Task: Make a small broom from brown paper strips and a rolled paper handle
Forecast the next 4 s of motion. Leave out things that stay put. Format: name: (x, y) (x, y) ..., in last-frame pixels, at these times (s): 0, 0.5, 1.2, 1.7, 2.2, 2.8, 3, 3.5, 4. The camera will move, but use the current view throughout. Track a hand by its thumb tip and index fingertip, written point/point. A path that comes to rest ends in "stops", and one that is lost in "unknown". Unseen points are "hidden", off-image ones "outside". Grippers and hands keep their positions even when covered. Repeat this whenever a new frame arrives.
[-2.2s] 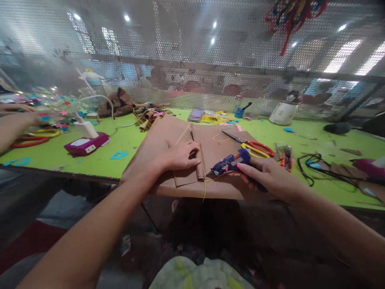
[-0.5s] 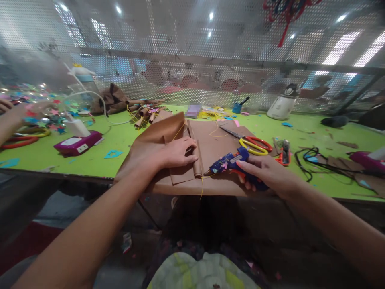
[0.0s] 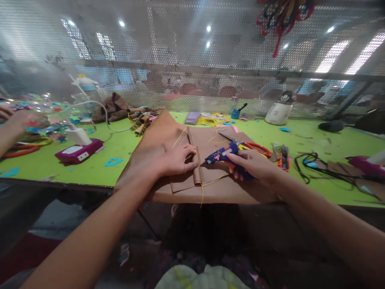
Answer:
blue hot glue gun: (227, 156) (230, 162) (236, 121) (233, 124) (230, 130) (234, 130) stops
left hand: (198, 165)/(197, 157) (198, 165)/(197, 157) (195, 166)/(195, 156) (193, 165)/(193, 155) (194, 165)/(193, 157) (187, 160)/(193, 160) (189, 158)/(192, 160) (190, 152)/(195, 156) (191, 152)/(195, 157)
right hand: (225, 156)/(230, 167) (232, 161)/(233, 172) (234, 123)/(235, 131) (236, 130)/(237, 127) (235, 133)/(234, 129) (188, 181)/(197, 171) (191, 179)/(200, 173) (197, 178)/(201, 177) (192, 180)/(195, 179)

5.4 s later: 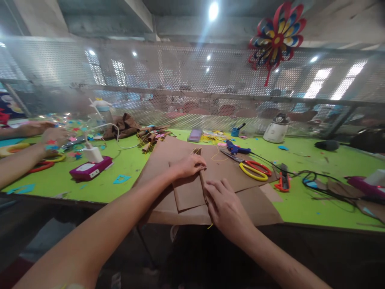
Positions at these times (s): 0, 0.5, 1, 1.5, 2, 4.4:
left hand: (205, 168)/(207, 168) (202, 164)/(208, 163) (201, 164)/(208, 163) (195, 170)/(204, 169) (195, 176)/(207, 174) (205, 164)/(204, 171)
right hand: (210, 197)/(202, 190) (209, 203)/(199, 193) (208, 203)/(199, 193) (207, 203)/(198, 194) (207, 203)/(199, 194) (216, 186)/(221, 191)

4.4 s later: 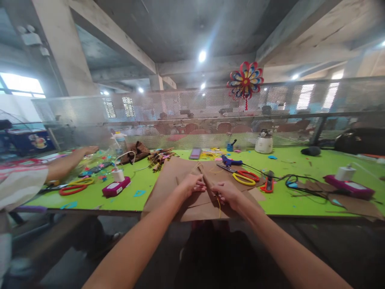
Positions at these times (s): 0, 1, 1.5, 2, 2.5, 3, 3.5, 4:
brown paper broom with rolled handle and yellow string: (208, 185) (208, 177) (209, 173) (205, 181) (213, 189) (212, 193) (213, 196) (210, 199)
left hand: (204, 175)/(204, 181) (195, 190)/(194, 188) (199, 168)/(203, 172) (199, 169)/(201, 168) (216, 175)/(215, 177) (210, 177)/(213, 177) (204, 177)/(214, 178) (204, 179)/(209, 178)

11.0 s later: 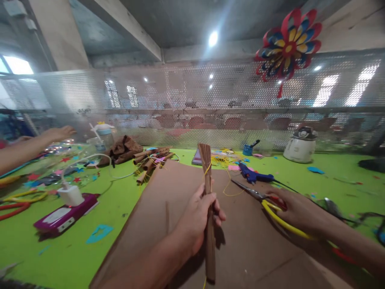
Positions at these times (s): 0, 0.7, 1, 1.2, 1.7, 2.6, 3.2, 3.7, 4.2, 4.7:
blue hot glue gun: (253, 175) (253, 175) (248, 174) (254, 166) (262, 183) (259, 187) (257, 187) (257, 187) (256, 194) (256, 190)
left hand: (217, 195)/(216, 184) (219, 197)/(220, 191) (216, 201)/(217, 194) (209, 195)/(212, 197) (212, 192)/(217, 193) (218, 194)/(221, 196) (216, 195)/(221, 204) (219, 194)/(223, 197) (217, 194)/(221, 193) (217, 195)/(221, 197)
right hand: (274, 207)/(265, 198) (261, 175)/(260, 174) (256, 179)/(253, 177) (259, 175)/(254, 171) (266, 189)/(259, 202) (262, 197)/(265, 210) (262, 196)/(267, 212) (262, 196)/(269, 212) (261, 206)/(267, 219) (261, 198)/(267, 213)

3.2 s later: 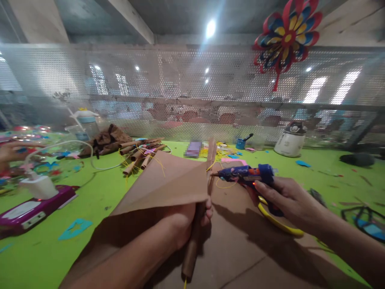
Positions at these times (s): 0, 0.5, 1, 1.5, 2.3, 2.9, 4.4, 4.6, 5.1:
blue hot glue gun: (251, 177) (251, 176) (250, 183) (250, 179) (254, 170) (262, 177) stops
brown paper broom with rolled handle and yellow string: (202, 206) (203, 205) (201, 206) (201, 206) (203, 207) (209, 208) (222, 211) stops
left hand: (207, 187)/(211, 196) (210, 186)/(214, 188) (208, 186)/(212, 185) (207, 187)/(212, 188) (212, 188)/(215, 189) (216, 191)/(225, 191) (237, 213)/(243, 209) stops
right hand: (254, 187)/(258, 203) (254, 187)/(261, 203) (253, 196)/(258, 209) (253, 189)/(258, 203) (255, 178)/(252, 173) (246, 176)/(238, 173) (240, 186)/(232, 200) (236, 199)/(228, 201) (234, 191)/(228, 204)

